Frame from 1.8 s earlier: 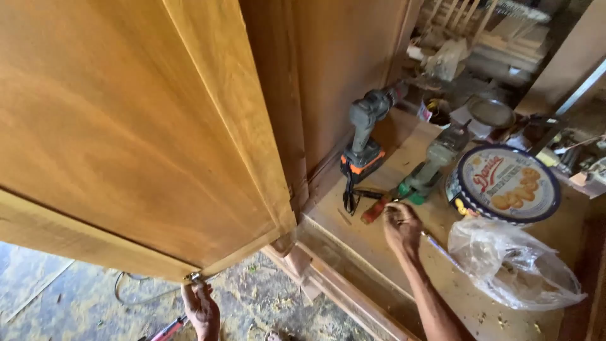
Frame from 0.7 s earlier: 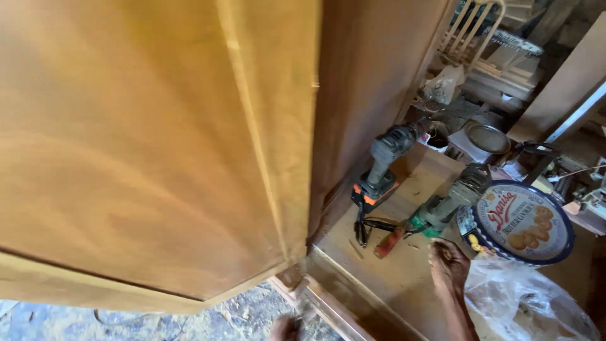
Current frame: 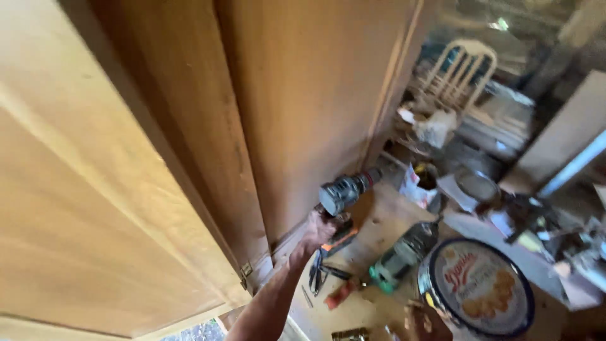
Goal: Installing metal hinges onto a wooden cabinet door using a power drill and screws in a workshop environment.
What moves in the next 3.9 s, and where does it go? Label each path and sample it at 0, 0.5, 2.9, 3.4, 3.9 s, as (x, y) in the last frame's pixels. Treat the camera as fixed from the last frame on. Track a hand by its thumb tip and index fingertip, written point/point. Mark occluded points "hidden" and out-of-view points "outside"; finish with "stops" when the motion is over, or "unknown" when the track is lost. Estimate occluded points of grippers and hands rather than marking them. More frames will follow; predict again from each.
wooden cabinet door: (85, 227) (85, 227) (85, 227) (115, 283) (135, 270)
gray and orange cordless drill: (339, 207) outside outside outside outside
brass latch hardware: (350, 334) (346, 323) (181, 335) (169, 298) (166, 278)
left hand: (346, 214)/(342, 208) outside/(262, 322) outside unknown
right hand: (409, 308)/(408, 304) (353, 268)/(348, 280) outside/(147, 337) (144, 308)/(145, 298) (149, 286)/(148, 279)

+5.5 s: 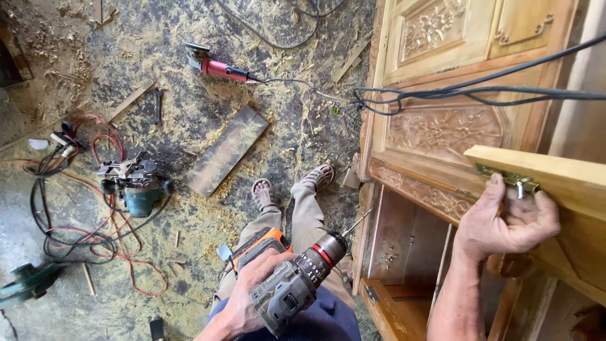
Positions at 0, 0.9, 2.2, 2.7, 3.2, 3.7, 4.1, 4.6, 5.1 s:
wooden cabinet door: (563, 208) hidden (593, 208) (589, 204) (594, 204) (598, 202) (602, 204) (602, 207) (601, 210)
gray and orange cordless drill: (284, 282) (317, 219) (326, 251) (359, 254) (368, 256) (381, 256) (386, 258) (399, 255) (403, 255)
left hand: (296, 282)/(298, 258) (326, 227)/(324, 213) (334, 258)/(339, 228) (365, 267)/(369, 227) (373, 268)/(375, 228) (386, 265)/(387, 226) (390, 268)/(393, 229) (404, 263)/(407, 223) (410, 264)/(412, 224)

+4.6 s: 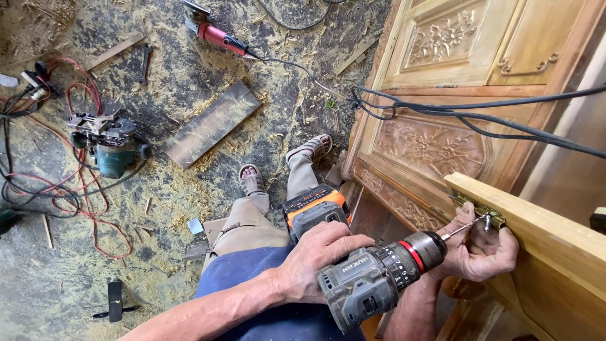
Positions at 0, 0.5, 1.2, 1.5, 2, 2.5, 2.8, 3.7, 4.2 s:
gray and orange cordless drill: (358, 273) (362, 274) (365, 274) (369, 277) (366, 277) (367, 274) (368, 275) stops
left hand: (361, 282)/(373, 242) (367, 284)/(377, 244) (373, 270)/(381, 236) (375, 274)/(386, 243) (376, 275)/(386, 245) (377, 270)/(386, 245) (379, 269)/(388, 244) stops

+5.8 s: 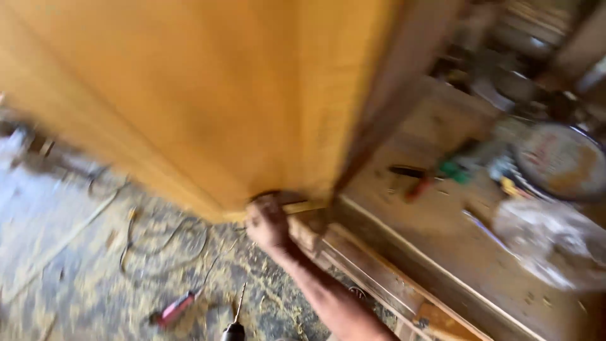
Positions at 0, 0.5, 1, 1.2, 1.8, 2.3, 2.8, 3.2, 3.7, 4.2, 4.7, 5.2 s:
gray and orange cordless drill: hidden hidden (410, 117) (437, 98) stops
gray and green impact driver: (478, 156) (478, 156) (478, 156) (478, 156) (478, 156) (478, 156) (478, 156) (478, 156) (478, 156) (473, 140) (461, 246) (463, 259)
brass latch hardware: hidden (481, 247) (504, 264) (478, 257) (502, 267) (525, 264) (515, 253) (528, 252) (533, 248) (559, 283) (592, 247) (556, 252)
clear plastic bag of hardware: (549, 242) (549, 242) (549, 242) (533, 245) (504, 252) (519, 235) (513, 234) (519, 229) (520, 229) (544, 224) stops
right hand: (251, 212)/(254, 208) (477, 255)/(475, 245) (504, 253)/(502, 245) (480, 255)/(484, 239) (495, 262)/(515, 266) (513, 251)/(521, 250) (506, 241)/(508, 252) (514, 243)/(515, 248) (515, 237)/(514, 234) (551, 253)/(551, 244) outside/(605, 209) (558, 218)/(553, 208)

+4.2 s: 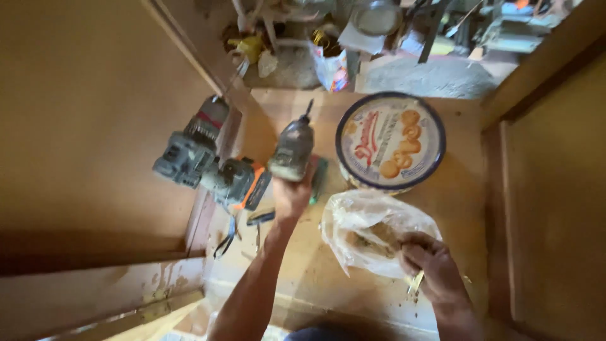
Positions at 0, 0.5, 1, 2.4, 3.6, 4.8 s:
wooden cabinet door: (151, 325) (151, 325) (151, 325) (151, 325) (151, 325) (151, 270)
gray and green impact driver: (295, 159) (290, 322) outside outside outside outside
brass latch hardware: (415, 281) (375, 294) (351, 309) outside outside outside
left hand: (316, 164)/(301, 153) (264, 317)/(275, 278) outside/(291, 321) outside outside outside
right hand: (404, 247)/(399, 239) (383, 251)/(375, 243) (343, 267)/(337, 256) outside outside outside

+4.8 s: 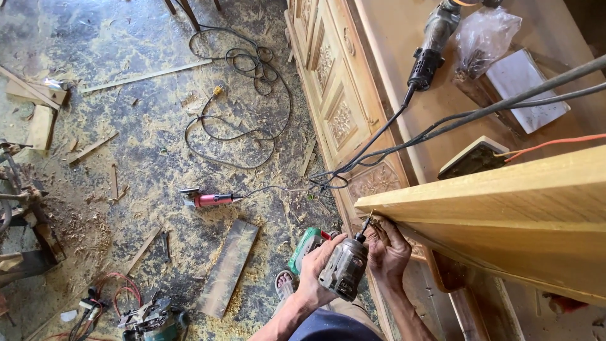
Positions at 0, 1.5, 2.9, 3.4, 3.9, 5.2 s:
wooden cabinet door: (511, 218) (502, 223) (493, 232) (491, 233) (485, 228) (459, 222)
gray and green impact driver: (336, 263) (343, 258) (345, 264) (346, 263) (349, 261) (287, 300)
brass latch hardware: (373, 217) (374, 216) (379, 220) (379, 221) (383, 220) (385, 213)
left hand: (356, 284)/(343, 236) (361, 260)/(353, 234) (362, 266)/(342, 229) (364, 266)/(345, 228) (366, 268)/(352, 229) (299, 308)/(287, 272)
right hand: (366, 242)/(379, 219) (378, 228)/(380, 224) (382, 228)/(383, 227) (385, 231)/(387, 229) (379, 229)/(384, 228) (374, 216)/(376, 220)

